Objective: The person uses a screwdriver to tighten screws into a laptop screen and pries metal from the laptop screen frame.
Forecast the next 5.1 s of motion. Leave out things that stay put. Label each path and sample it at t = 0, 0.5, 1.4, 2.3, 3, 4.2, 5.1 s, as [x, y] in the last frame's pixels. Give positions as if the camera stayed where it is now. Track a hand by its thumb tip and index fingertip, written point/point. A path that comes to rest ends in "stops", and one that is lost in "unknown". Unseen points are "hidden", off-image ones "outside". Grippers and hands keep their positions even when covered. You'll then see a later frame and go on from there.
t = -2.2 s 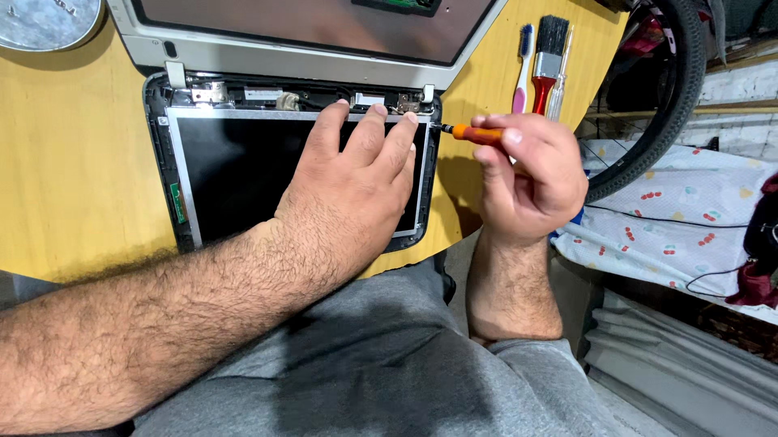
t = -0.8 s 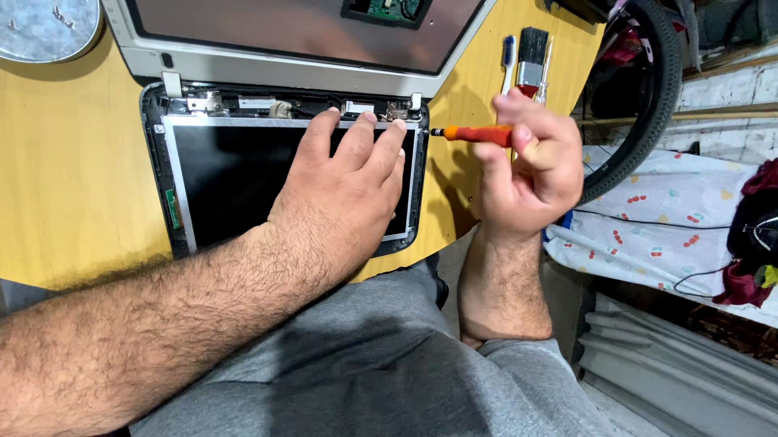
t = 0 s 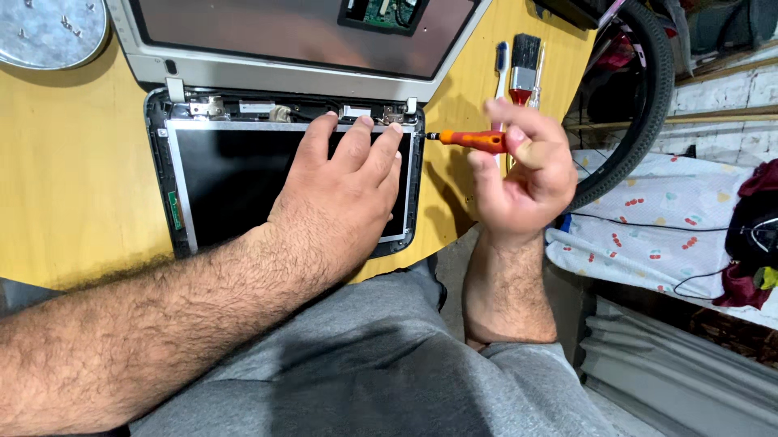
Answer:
orange and red screwdriver: [469, 140] [466, 136] [457, 138] [467, 140] [463, 147] [512, 161] [479, 126]
left hand: [383, 193]/[399, 158] [382, 195]/[400, 157] [385, 188]/[399, 148] [387, 186]/[401, 156] [387, 187]/[403, 148] [388, 220]/[397, 157] [333, 264]/[326, 223]
right hand: [476, 152]/[513, 155] [483, 146]/[502, 144] [455, 139]/[465, 136] [463, 141]/[477, 140] [436, 140]/[468, 138] [513, 154]/[543, 158] [467, 157]/[474, 134]

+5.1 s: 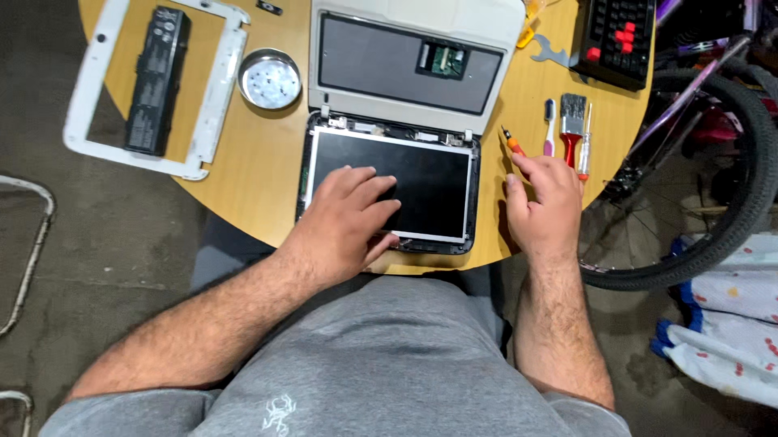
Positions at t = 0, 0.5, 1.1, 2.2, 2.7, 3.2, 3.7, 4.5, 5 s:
orange and red screwdriver: [517, 149] [499, 165] stops
white laptop screen bezel: [158, 83] [158, 83] [158, 83] [158, 83] [166, 86] [104, 58] [271, 220] [360, 260] [303, 244]
small grey laptop with exposed screen: [396, 129] [396, 129] [394, 137] [392, 149] stops
left hand: [397, 236]/[395, 202] [376, 245]/[379, 220] [374, 259]/[377, 225] [99, 141]/[14, 127] [103, 144]/[113, 142] [40, 137]/[53, 135] [134, 241]/[155, 235] [238, 238]/[260, 210] [369, 233]/[382, 198]
right hand: [511, 175]/[514, 157] [487, 161]/[505, 135] [469, 62]/[492, 10] [424, 275]/[432, 246] [421, 273]/[426, 248] [424, 269]/[429, 244] [476, 292]/[483, 215] [497, 290]/[493, 222] [433, 242]/[432, 201]

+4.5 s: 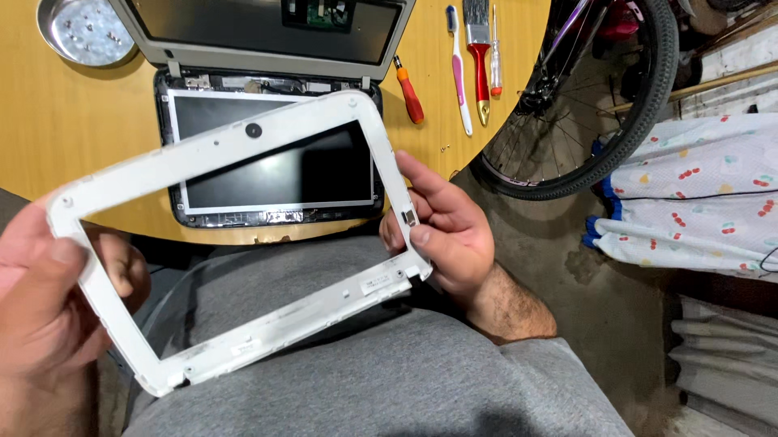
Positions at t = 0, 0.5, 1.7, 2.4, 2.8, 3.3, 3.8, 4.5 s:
orange and red screwdriver: [408, 92] [408, 92] [462, 111] [401, 301] [367, 310] [364, 304] [376, 281] [377, 277]
white laptop screen bezel: [241, 237] [183, 230] [156, 279] [186, 281] [131, 323] [120, 362] [120, 356] [126, 348]
left hand: [68, 244]/[101, 201] [261, 199]/[273, 154] [292, 214]/[314, 193] [297, 264]/[312, 238] [288, 249]/[301, 230] [291, 265]/[301, 240] [293, 275]/[302, 252] [304, 284]/[310, 261]
right hand: [413, 233]/[400, 157] [343, 193]/[334, 146] [451, 130]/[453, 96] [388, 323]/[371, 296] [349, 323]/[348, 304] [345, 319]/[348, 305] [370, 293]/[367, 284] [358, 292]/[368, 280]

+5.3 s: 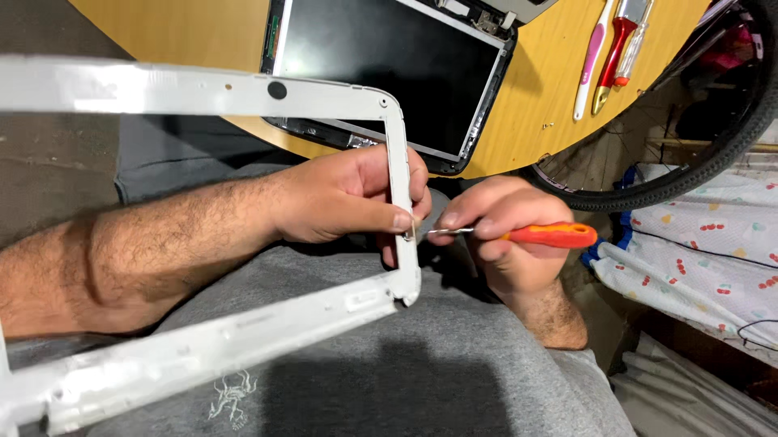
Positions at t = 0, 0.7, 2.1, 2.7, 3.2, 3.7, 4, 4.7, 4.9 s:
orange and red screwdriver: [513, 233] [495, 227] [469, 269] [469, 256] [458, 285] [443, 309] [455, 262] [432, 302] [448, 270]
white laptop screen bezel: [204, 228] [213, 140] [247, 151] [229, 151] [216, 149] [220, 162] [204, 160] [198, 166] [204, 170]
left hand: [411, 222]/[415, 206] [417, 212]/[414, 219] [414, 186]/[414, 211] [412, 186]/[414, 213] [409, 186]/[413, 207] [412, 187]/[422, 195] [405, 194]/[415, 202] [404, 184]/[421, 182] [402, 181]/[418, 180]
right hand: [485, 250]/[482, 228] [453, 253]/[472, 221] [407, 253]/[418, 254] [404, 248]/[415, 253] [403, 262]/[403, 262] [401, 260]/[400, 257] [401, 249]/[404, 253] [398, 251]/[393, 245] [394, 254]/[395, 251]

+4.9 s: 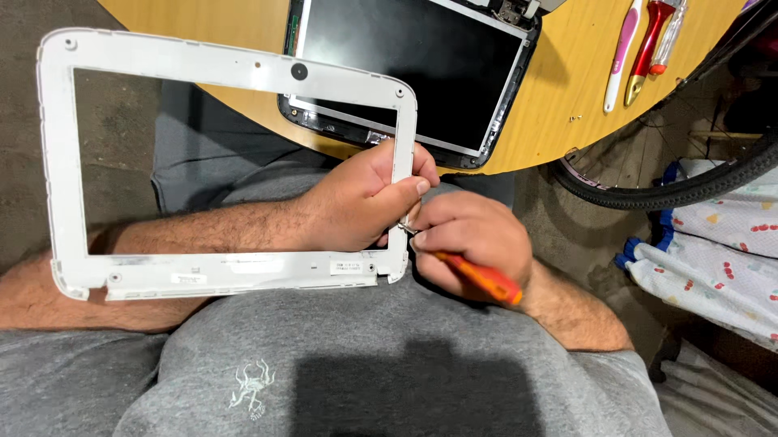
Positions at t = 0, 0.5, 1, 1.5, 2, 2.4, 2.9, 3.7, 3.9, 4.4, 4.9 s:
orange and red screwdriver: [464, 267] [459, 247] [446, 288] [442, 293] [462, 262] [452, 251] [443, 293] [478, 278] stops
white laptop screen bezel: [227, 166] [215, 172] [209, 174] [209, 170] [236, 172] [209, 193] [207, 182] [256, 175] [260, 170] [271, 165] [269, 163]
left hand: [419, 176]/[435, 176] [415, 176]/[431, 177] [416, 174]/[433, 174] [417, 171]/[435, 170] [413, 177]/[433, 177] [411, 175]/[431, 173] [413, 174]/[438, 172] [426, 187]/[438, 206] [425, 189]/[433, 211] [425, 188]/[422, 218] [424, 193]/[420, 218]
right hand: [410, 250]/[410, 247] [406, 233]/[407, 236] [401, 245]/[406, 245] [401, 238]/[405, 240] [404, 244]/[411, 240] [404, 230]/[403, 230] [396, 242]/[402, 242] [421, 265]/[431, 264] [423, 262]/[435, 263] [417, 263]/[431, 255] [418, 260]/[430, 259]

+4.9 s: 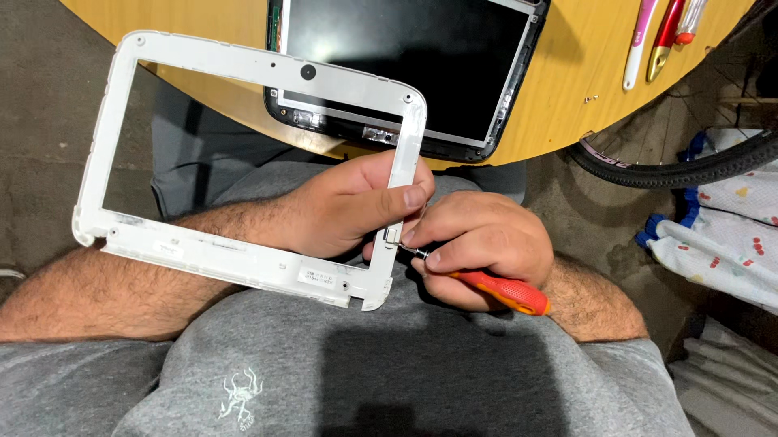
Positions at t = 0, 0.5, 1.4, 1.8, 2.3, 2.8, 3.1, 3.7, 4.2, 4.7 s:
orange and red screwdriver: [479, 280] [493, 287] [496, 285] [497, 287] [490, 289] [488, 274] [477, 262] [467, 263] [466, 245] [457, 250]
white laptop screen bezel: [252, 170] [274, 172] [265, 172] [265, 173] [242, 171] [215, 178] [199, 187] [206, 209] [204, 219] [198, 224]
left hand: [422, 193]/[419, 218] [407, 205]/[409, 231] [403, 213]/[400, 233] [414, 222]/[408, 246] [420, 201]/[414, 227] [418, 190]/[407, 223] [412, 183]/[402, 218] [405, 178]/[388, 210] [396, 169]/[386, 202] [393, 168]/[383, 209]
right hand: [418, 266]/[429, 267] [426, 267]/[443, 275] [428, 262]/[446, 270] [428, 265]/[446, 273] [427, 262]/[441, 269] [418, 252]/[436, 252] [417, 245]/[437, 245] [412, 234]/[419, 239] [406, 221]/[421, 226] [398, 216]/[409, 227]

